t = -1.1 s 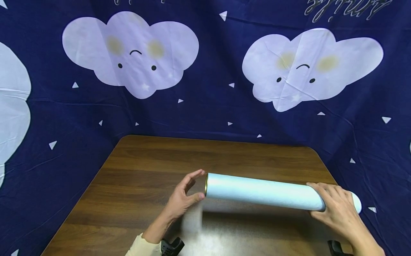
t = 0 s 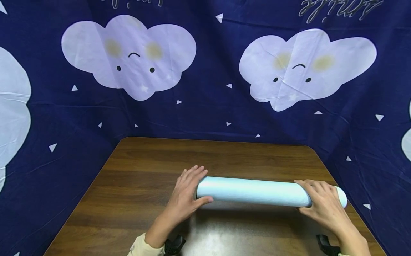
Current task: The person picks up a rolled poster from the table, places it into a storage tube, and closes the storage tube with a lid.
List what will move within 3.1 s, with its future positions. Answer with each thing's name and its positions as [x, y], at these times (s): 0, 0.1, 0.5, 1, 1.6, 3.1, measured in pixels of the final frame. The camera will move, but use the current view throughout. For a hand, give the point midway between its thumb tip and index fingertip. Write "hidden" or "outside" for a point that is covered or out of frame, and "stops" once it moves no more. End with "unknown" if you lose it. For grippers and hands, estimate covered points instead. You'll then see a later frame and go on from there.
light blue storage tube: [268, 193] [267, 193] [262, 191] [253, 187] [244, 186] [240, 187]
left hand: [210, 186] [210, 187] [208, 188] [202, 185] [197, 184] [194, 185]
right hand: [299, 195] [298, 195] [289, 192] [278, 189] [267, 189] [262, 189]

